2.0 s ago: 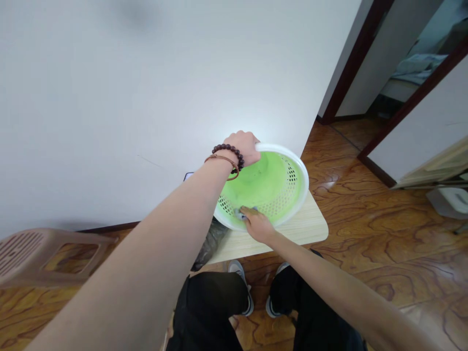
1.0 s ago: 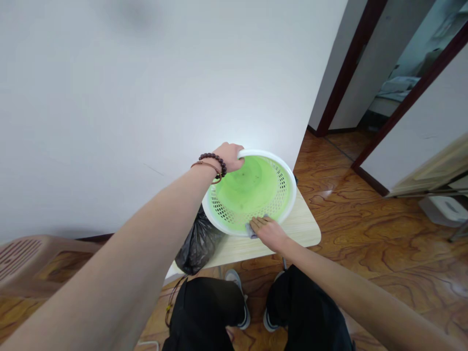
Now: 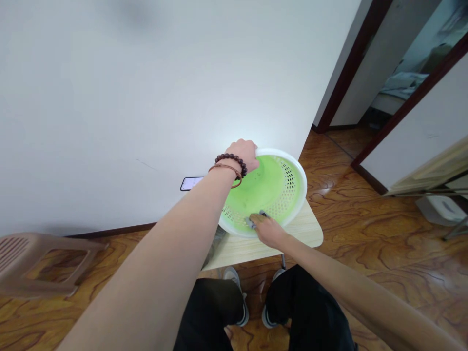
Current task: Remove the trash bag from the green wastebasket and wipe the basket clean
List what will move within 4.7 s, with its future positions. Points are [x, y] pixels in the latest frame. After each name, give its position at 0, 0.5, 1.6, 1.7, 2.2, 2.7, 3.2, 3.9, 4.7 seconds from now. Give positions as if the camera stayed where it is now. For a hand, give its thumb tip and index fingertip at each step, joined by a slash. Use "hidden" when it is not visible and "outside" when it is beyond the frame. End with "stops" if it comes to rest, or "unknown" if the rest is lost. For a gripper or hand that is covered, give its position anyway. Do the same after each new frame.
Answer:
small gray wiping cloth: [255, 219] [259, 193] [255, 200] [257, 206] [251, 243] [248, 205] [250, 242] [243, 222] [240, 211]
right hand: [259, 226]/[250, 218] [264, 197]/[259, 194] [264, 204]/[256, 201] [262, 208]/[254, 205] [262, 244]/[248, 234] [252, 209]/[246, 204] [260, 245]/[246, 233] [246, 228]/[236, 219] [244, 216]/[237, 208]

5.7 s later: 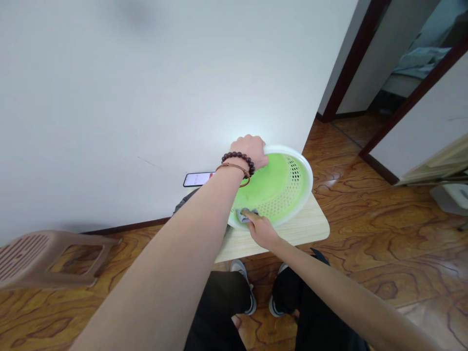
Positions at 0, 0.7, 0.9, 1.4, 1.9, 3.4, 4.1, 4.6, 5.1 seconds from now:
small gray wiping cloth: [245, 215] [266, 222] [263, 225] [267, 186] [257, 215] [252, 206] [256, 203] [263, 224] [248, 210]
left hand: [262, 158]/[260, 154] [255, 160]/[256, 146] [258, 155]/[264, 143] [257, 155]/[261, 151] stops
right hand: [250, 222]/[242, 212] [271, 228]/[261, 218] [267, 235]/[258, 221] [268, 191]/[265, 190] [260, 219]/[253, 213] [259, 211]/[253, 206] [259, 205]/[255, 201] [270, 226]/[259, 218] [254, 214]/[248, 207]

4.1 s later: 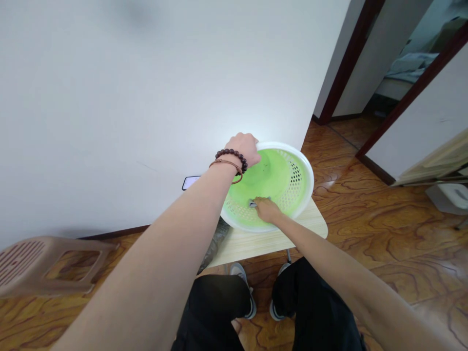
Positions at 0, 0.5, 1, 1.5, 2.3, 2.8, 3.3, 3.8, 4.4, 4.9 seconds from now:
small gray wiping cloth: [254, 203] [261, 223] [246, 210] [260, 198] [258, 203] [250, 225] [260, 206] [256, 224] [272, 228] [263, 198]
left hand: [255, 155]/[255, 152] [255, 155]/[256, 152] [255, 156]/[256, 152] [255, 155]/[255, 152] [255, 155]/[256, 152] [252, 156]/[255, 153] [255, 156]/[255, 153] [259, 154]/[252, 154] [251, 157]/[261, 144] [253, 159]/[256, 155]
right hand: [257, 205]/[254, 201] [267, 225]/[257, 217] [252, 214]/[246, 207] [267, 204]/[261, 198] [268, 209]/[259, 200] [257, 231]/[247, 221] [265, 207]/[257, 202] [262, 229]/[254, 218] [276, 230]/[268, 228] [272, 201]/[263, 197]

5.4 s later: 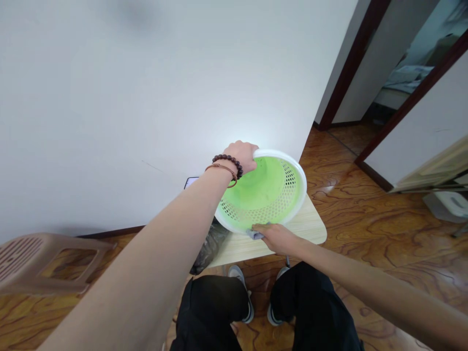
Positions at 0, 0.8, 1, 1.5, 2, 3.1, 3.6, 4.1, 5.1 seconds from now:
small gray wiping cloth: [256, 234] [259, 239] [259, 216] [252, 222] [257, 201] [254, 207] [247, 232] [246, 213] [245, 224]
right hand: [263, 235]/[251, 228] [268, 244]/[252, 234] [268, 220]/[256, 209] [257, 229]/[248, 217] [262, 206]/[257, 201] [258, 208]/[253, 207] [255, 235]/[245, 227] [252, 217]/[247, 213] [250, 228]/[242, 219]

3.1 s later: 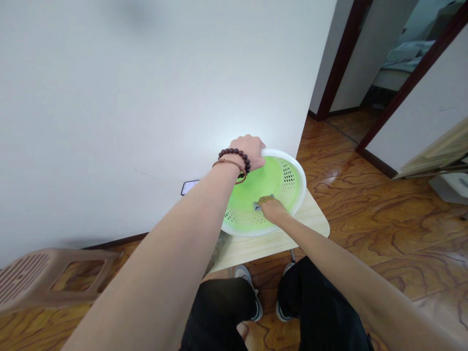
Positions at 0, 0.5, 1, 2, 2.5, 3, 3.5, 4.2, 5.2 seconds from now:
green wastebasket with white rim: [260, 191] [260, 189] [261, 190] [262, 191] [262, 190] [262, 189] [261, 189] [264, 185] [270, 186]
small gray wiping cloth: [260, 205] [255, 231] [252, 211] [252, 223] [262, 196] [253, 234] [263, 203] [279, 190] [274, 187]
left hand: [259, 161]/[261, 156] [257, 161]/[260, 154] [258, 161]/[260, 156] [258, 162]/[262, 155] [258, 161]/[262, 155] [257, 160]/[262, 153] [271, 159]/[260, 154] [253, 153]/[252, 150] [265, 158]/[257, 156]
right hand: [264, 205]/[259, 204] [264, 233]/[252, 226] [259, 215]/[254, 211] [258, 227]/[248, 217] [268, 200]/[258, 195] [262, 241]/[249, 230] [270, 203]/[263, 202] [278, 196]/[277, 197] [284, 191]/[276, 189]

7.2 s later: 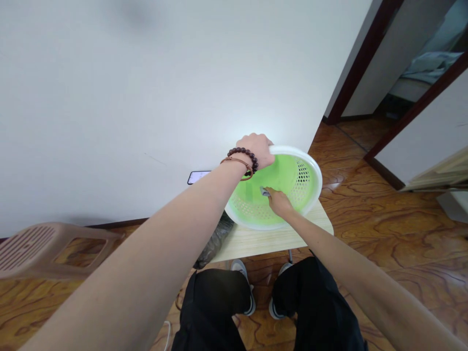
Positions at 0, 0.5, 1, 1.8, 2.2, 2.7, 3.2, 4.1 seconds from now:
small gray wiping cloth: [265, 192] [255, 225] [259, 203] [275, 188] [267, 202] [266, 198] [261, 223] [264, 215]
right hand: [272, 197]/[266, 189] [264, 233]/[250, 222] [267, 209]/[259, 201] [283, 191]/[274, 185] [274, 207]/[266, 204] [279, 203]/[266, 195] [271, 230]/[259, 224] [271, 217]/[260, 210]

